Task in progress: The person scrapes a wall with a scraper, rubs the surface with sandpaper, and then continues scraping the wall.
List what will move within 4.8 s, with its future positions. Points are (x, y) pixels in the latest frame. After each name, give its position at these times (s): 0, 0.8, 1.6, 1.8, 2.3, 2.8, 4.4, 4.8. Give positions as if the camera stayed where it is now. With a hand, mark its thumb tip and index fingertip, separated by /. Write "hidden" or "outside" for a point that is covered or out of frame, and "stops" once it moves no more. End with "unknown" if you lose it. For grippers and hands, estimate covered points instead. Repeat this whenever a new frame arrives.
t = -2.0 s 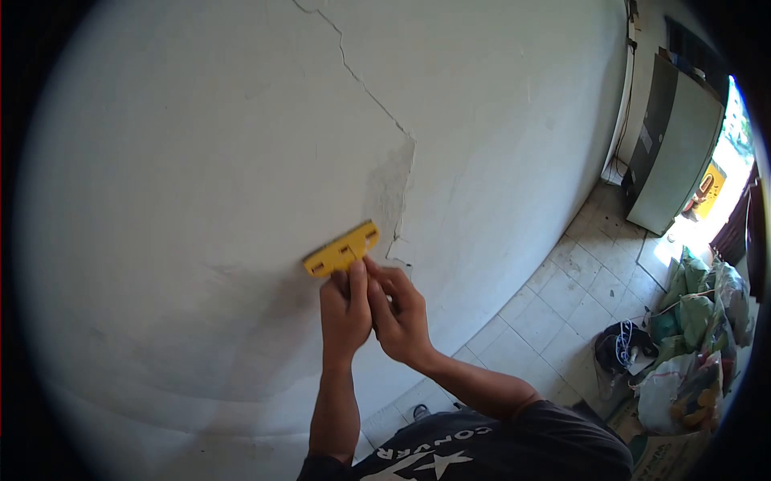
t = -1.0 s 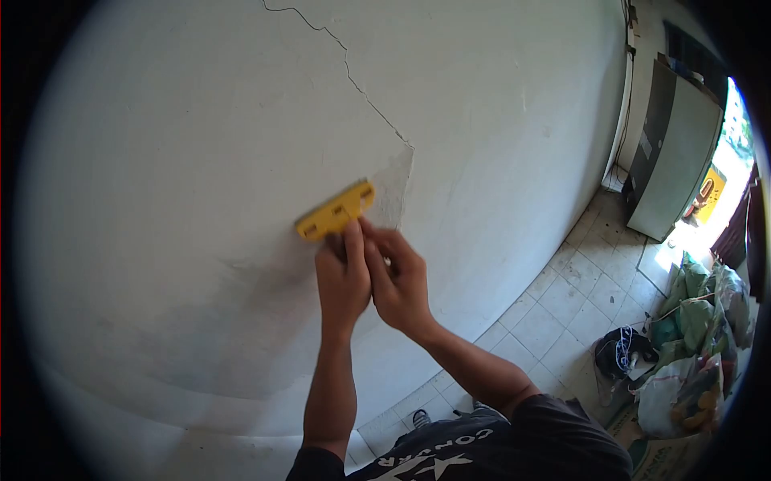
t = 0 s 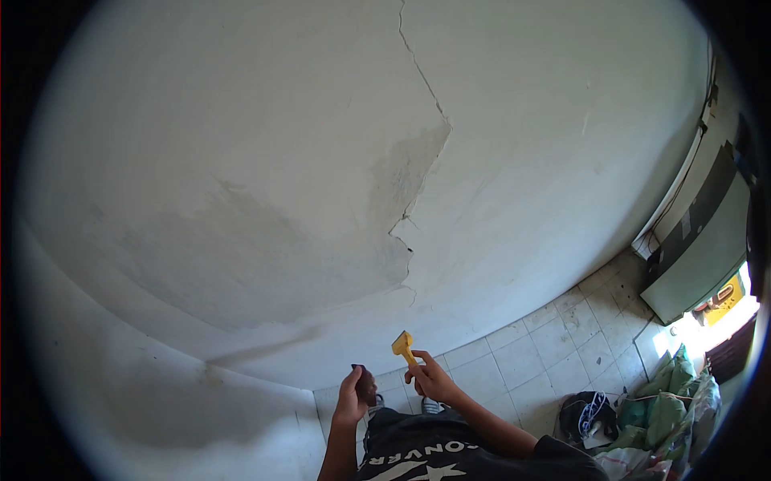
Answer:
yellow scraper: (405, 349) (431, 360) (455, 341) (452, 345) (411, 353) (359, 331) (326, 350) (347, 343)
brown sandpaper piece: (365, 384) (395, 361) (392, 366) (384, 369) (397, 388) (367, 376) (585, 53) (449, 103)
left hand: (354, 369)/(366, 374) (388, 354)/(394, 351) (383, 358)/(391, 353) (373, 360)/(376, 353) (398, 373)/(401, 366) (362, 341)/(383, 340) (313, 349)/(351, 359) (333, 341)/(368, 353)
right hand: (411, 367)/(409, 356) (441, 371)/(435, 371) (460, 354)/(460, 353) (466, 350)/(461, 363) (417, 373)/(419, 356) (376, 365)/(381, 340) (508, 79)/(507, 49) (450, 145)/(445, 112)

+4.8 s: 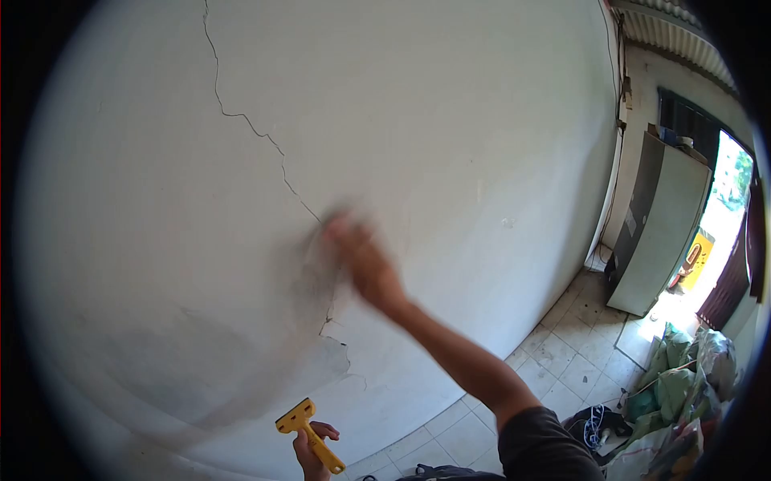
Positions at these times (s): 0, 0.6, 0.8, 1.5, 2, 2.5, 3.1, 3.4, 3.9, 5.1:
yellow scraper: (306, 428) (372, 416) (385, 413) (354, 421) (334, 421) (329, 418) (327, 419) (330, 420) (320, 423) (300, 433)
brown sandpaper piece: (341, 225) (408, 423) (415, 399) (407, 389) (480, 181) (351, 279) (466, 164) (323, 361) (336, 245) (354, 352)
left hand: (293, 427)/(326, 434) (374, 417)/(388, 426) (389, 415)/(401, 408) (355, 422)/(377, 429) (332, 420)/(356, 428) (325, 419)/(347, 428) (327, 420)/(350, 430) (330, 422)/(354, 432) (322, 426)/(344, 433) (300, 433)/(314, 439)
right hand: (348, 259)/(338, 234) (416, 412)/(408, 405) (419, 399)/(409, 390) (417, 382)/(403, 374) (463, 205)/(461, 182) (402, 263)/(395, 246) (452, 192)/(453, 171) (341, 368)/(320, 367) (337, 287)/(317, 269) (356, 362)/(347, 354)

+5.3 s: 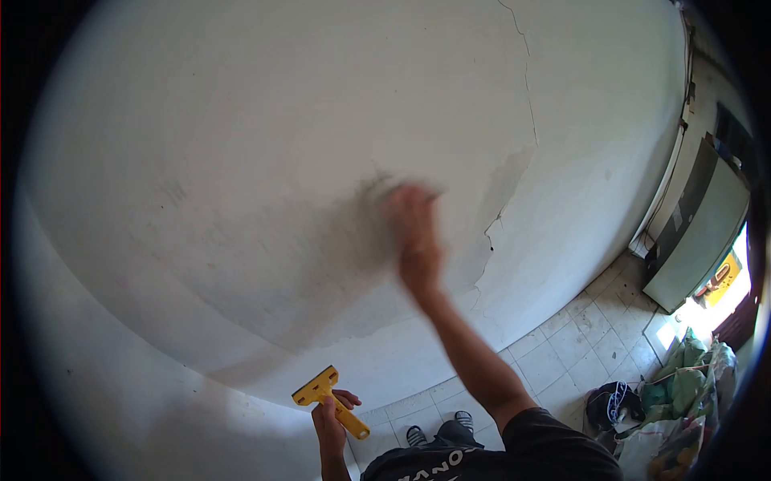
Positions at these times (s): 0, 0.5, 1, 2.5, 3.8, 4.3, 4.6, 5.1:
yellow scraper: (325, 396) (316, 393) (317, 400) (303, 422) (299, 426) (302, 429) (301, 430) (305, 444)
brown sandpaper piece: (407, 195) (316, 308) (359, 313) (273, 293) (341, 342) (375, 227) (389, 295) (503, 249)
left hand: (327, 397)/(350, 408) (314, 393)/(336, 400) (317, 403)/(341, 408) (304, 427)/(324, 413) (298, 431)/(326, 427) (298, 433)/(328, 432) (298, 433)/(327, 436) (303, 448)/(333, 454)
right hand: (402, 247)/(386, 222) (333, 322)/(320, 307) (350, 332)/(346, 301) (298, 310)/(251, 301) (363, 338)/(337, 339) (373, 276)/(367, 247) (388, 316)/(389, 290) (440, 291)/(476, 257)

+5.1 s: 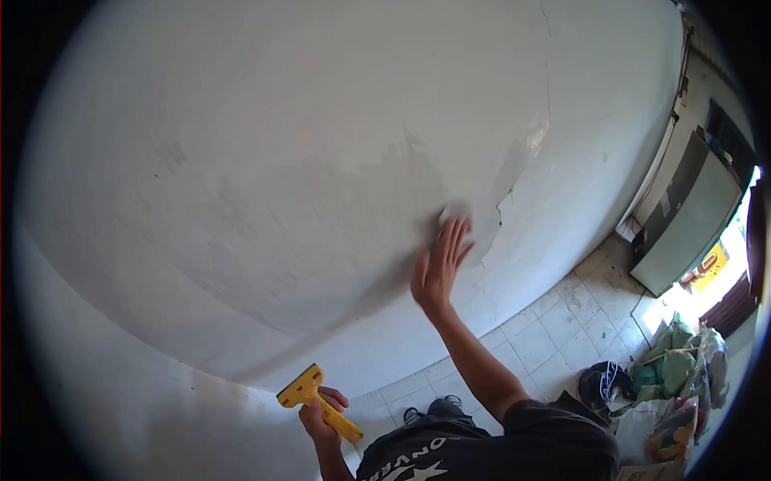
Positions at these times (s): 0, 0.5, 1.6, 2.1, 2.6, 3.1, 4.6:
yellow scraper: (313, 398) (321, 395) (399, 419) (493, 345) (505, 319) (532, 256) (519, 176)
brown sandpaper piece: (455, 219) (518, 187) (542, 117) (501, 336) (504, 334) (508, 331) hidden
left hand: (312, 400)/(337, 407) (319, 397)/(343, 405) (403, 425)/(428, 429) (508, 350)/(512, 349) (529, 323)/(520, 318) (521, 324)/(512, 302) (526, 187)/(526, 221)
right hand: (411, 255)/(434, 226) (461, 222)/(496, 195) (542, 168)/(555, 127) (511, 342)/(494, 330) (520, 359)/(518, 345) (541, 293)/(548, 261) (522, 236)/(541, 185)

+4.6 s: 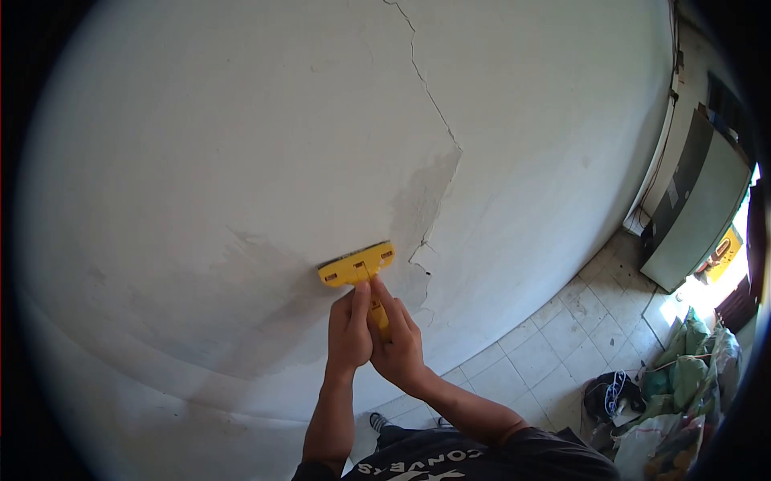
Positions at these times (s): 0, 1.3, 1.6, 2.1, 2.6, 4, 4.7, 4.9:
yellow scraper: (364, 274) (369, 270) (372, 255) (370, 261) (366, 245) (355, 271) (358, 279) (357, 272)
left hand: (359, 291)/(382, 308) (364, 271)/(392, 284) (366, 255)/(394, 270) (367, 263)/(395, 278) (358, 257)/(388, 272) (355, 282)/(383, 306) stops
right hand: (366, 327)/(379, 286) (374, 307)/(385, 264) (377, 300)/(388, 255) (376, 301)/(386, 258) (371, 298)/(383, 251) (375, 307)/(370, 283) stops

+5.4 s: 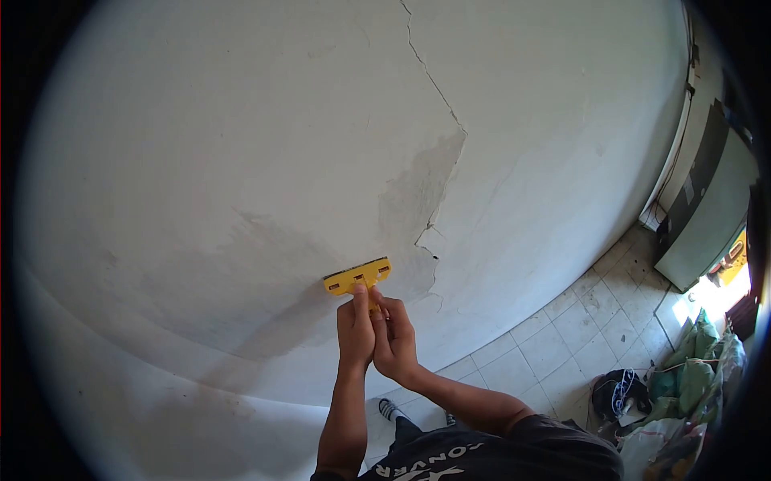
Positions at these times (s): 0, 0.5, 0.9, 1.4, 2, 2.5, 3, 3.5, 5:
yellow scraper: (361, 281) (363, 274) (354, 263) (353, 255) (354, 217) (362, 209) (374, 203) (378, 202) (369, 309)
left hand: (357, 285)/(385, 307) (358, 276)/(388, 300) (351, 273)/(380, 297) (351, 260)/(380, 284) (352, 232)/(382, 263) (358, 217)/(389, 247) (374, 208)/(403, 242) (378, 200)/(411, 236) (363, 311)/(391, 330)
right hand: (378, 314)/(375, 294) (383, 305)/(377, 284) (376, 300)/(368, 281) (376, 289)/(369, 269) (377, 269)/(372, 241) (389, 255)/(382, 226) (400, 241)/(393, 211) (408, 239)/(400, 208) (383, 334)/(381, 315)

